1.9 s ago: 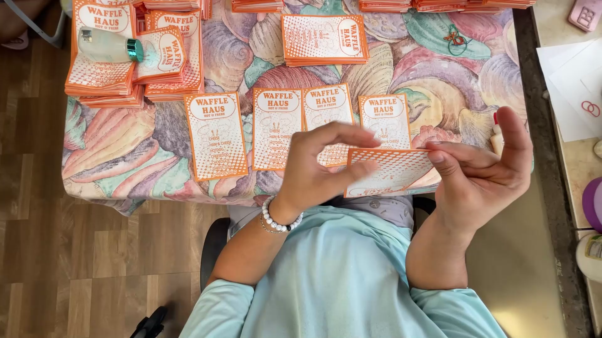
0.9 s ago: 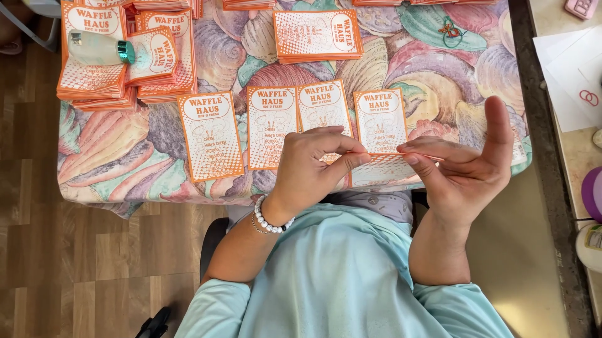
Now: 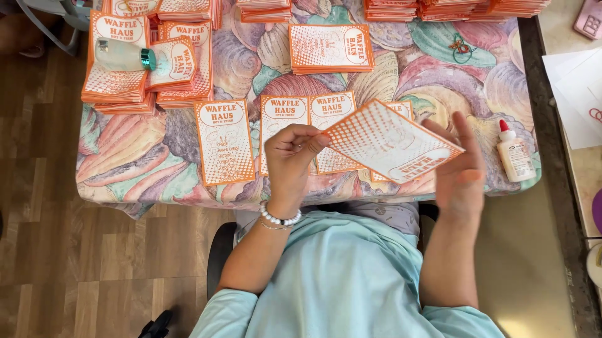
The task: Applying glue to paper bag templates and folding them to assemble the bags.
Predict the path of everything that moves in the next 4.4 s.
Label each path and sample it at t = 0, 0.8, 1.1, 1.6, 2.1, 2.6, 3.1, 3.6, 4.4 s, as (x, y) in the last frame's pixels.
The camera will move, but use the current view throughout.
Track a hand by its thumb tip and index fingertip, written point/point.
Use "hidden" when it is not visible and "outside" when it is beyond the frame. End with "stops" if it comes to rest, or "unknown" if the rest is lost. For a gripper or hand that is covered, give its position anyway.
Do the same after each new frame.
orange and white Waffle Haus paper bag: (392, 143) (410, 163) (407, 163) (411, 166) (405, 162) (412, 164) (414, 162) (417, 166) (445, 161)
left hand: (328, 135)/(321, 132) (351, 138)/(349, 135) (346, 140)/(344, 138) (347, 141)/(347, 140) (349, 143)/(347, 140) (352, 145)/(351, 143) (355, 149)/(353, 138) (362, 156)/(359, 134) (322, 106)/(321, 133)
right hand: (478, 179)/(457, 114) (468, 162)/(526, 124) (467, 155)/(530, 126) (477, 162)/(519, 120) (455, 152)/(511, 122) (464, 152)/(519, 124) (468, 153)/(522, 121) (470, 151)/(524, 122) (502, 151)/(565, 124)

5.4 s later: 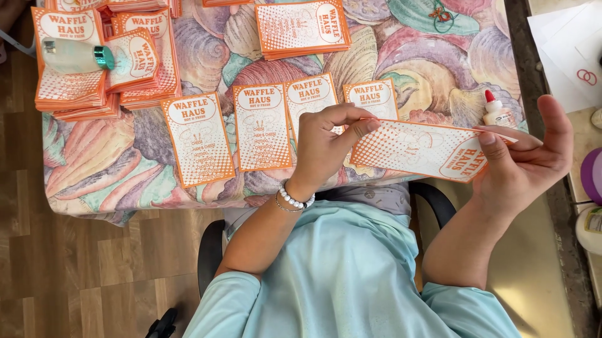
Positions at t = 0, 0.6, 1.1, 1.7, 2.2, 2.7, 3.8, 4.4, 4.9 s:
orange and white Waffle Haus paper bag: (425, 150) (425, 151) (419, 148) (405, 139) (354, 132) (357, 136) (424, 99) (424, 99) (411, 107)
left hand: (376, 123)/(374, 121) (369, 124)/(370, 124) (362, 122)/(362, 122) (364, 124)/(365, 122) (295, 105)/(297, 105) (294, 115)/(294, 111) (356, 128)/(353, 123) (345, 119)/(387, 80) (350, 101)/(351, 127)
right hand: (484, 132)/(546, 105) (484, 136)/(545, 105) (486, 136)/(540, 103) (391, 149)/(420, 103) (511, 109)/(502, 122) (420, 110)/(462, 73) (431, 113)/(430, 75) (345, 178)/(340, 147) (407, 84)/(421, 67)

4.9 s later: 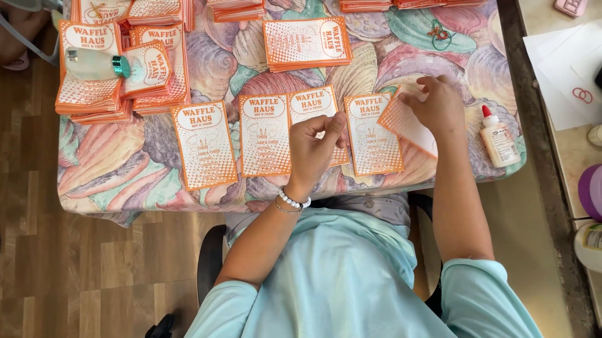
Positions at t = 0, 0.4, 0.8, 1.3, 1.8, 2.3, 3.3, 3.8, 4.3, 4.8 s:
orange and white Waffle Haus paper bag: (410, 122) (412, 130) (412, 137) (411, 151) (411, 167) (407, 167) (421, 183) (398, 180) (379, 173) (401, 160)
left hand: (347, 115)/(348, 139) (368, 129)/(368, 129) (366, 118)/(370, 129) (385, 140)/(382, 136) (382, 150)/(381, 152) (372, 148)/(370, 153) (411, 168)/(406, 166) (383, 160)/(378, 162) (347, 154)/(353, 149) (333, 144)/(351, 144)
right hand: (406, 100)/(419, 84) (398, 104)/(408, 92) (402, 106)/(408, 97) (439, 132)/(447, 128) (447, 168)/(468, 125) (423, 148)/(502, 98) (457, 164)/(579, 119) (437, 183)/(442, 141) (404, 156)/(409, 161) (431, 138)/(437, 138)

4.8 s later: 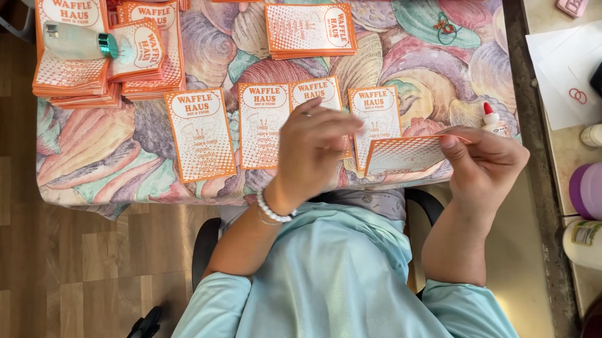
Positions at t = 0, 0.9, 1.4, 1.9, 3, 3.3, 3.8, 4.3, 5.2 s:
orange and white Waffle Haus paper bag: (409, 155) (389, 107) (436, 98) (432, 86) (436, 92) (435, 93) (438, 90) (442, 88) (442, 88)
left hand: (349, 137)/(364, 137) (320, 112)/(325, 119) (335, 125)/(329, 146) (370, 165)/(362, 160) (402, 123)/(401, 121) (402, 123)/(402, 124) (407, 113)/(406, 114) (371, 154)/(355, 162) (382, 137)/(382, 134)
right hand: (442, 133)/(447, 134) (419, 112)/(427, 93) (495, 86)/(485, 68) (398, 115)/(409, 104) (415, 141)/(406, 127) (421, 145)/(415, 140) (417, 138)/(402, 128) (438, 146)/(429, 157) (405, 155)/(394, 158)

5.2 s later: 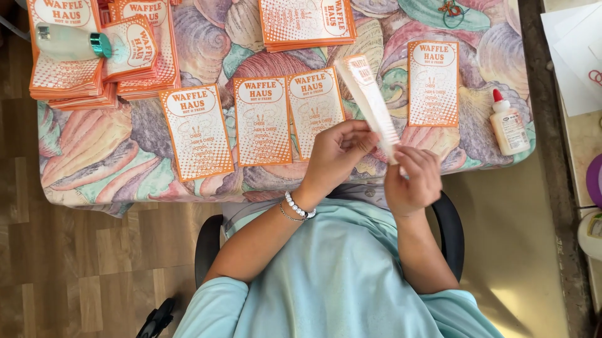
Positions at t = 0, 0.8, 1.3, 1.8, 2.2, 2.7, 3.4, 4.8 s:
orange and white Waffle Haus paper bag: (371, 106) (384, 96) (379, 97) stops
left hand: (378, 133)/(379, 130) (339, 126)/(339, 122) (335, 139)/(336, 135) (330, 137)/(332, 141) (322, 150)/(336, 142) (323, 185)/(331, 149) (329, 179)/(331, 147) (331, 188)/(335, 145)
right hand: (403, 151)/(392, 155) (436, 115)/(443, 112) (402, 138)/(402, 132) (358, 147)/(354, 143) (360, 152)/(344, 148) (361, 153)/(342, 147) (359, 155)/(342, 147) (493, 138)/(521, 118)

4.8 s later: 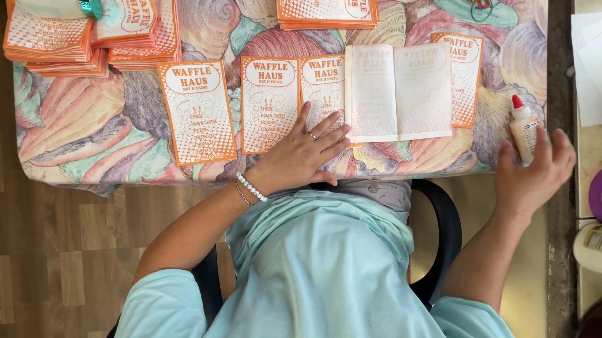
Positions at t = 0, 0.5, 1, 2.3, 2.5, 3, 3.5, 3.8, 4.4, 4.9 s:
white glue bottle with red cap: (526, 131) (572, 138) (406, 125) (389, 130) (390, 130) (402, 129) (446, 130) (470, 132) (527, 138) (391, 116)
right hand: (508, 144)/(540, 127) (572, 150)/(576, 146) (413, 128)/(427, 112) (382, 135)/(406, 121) (382, 135)/(407, 121) (395, 131)/(423, 118) (439, 128)/(467, 124) (466, 130)/(493, 130) (525, 133)/(565, 131) (386, 118)/(404, 113)

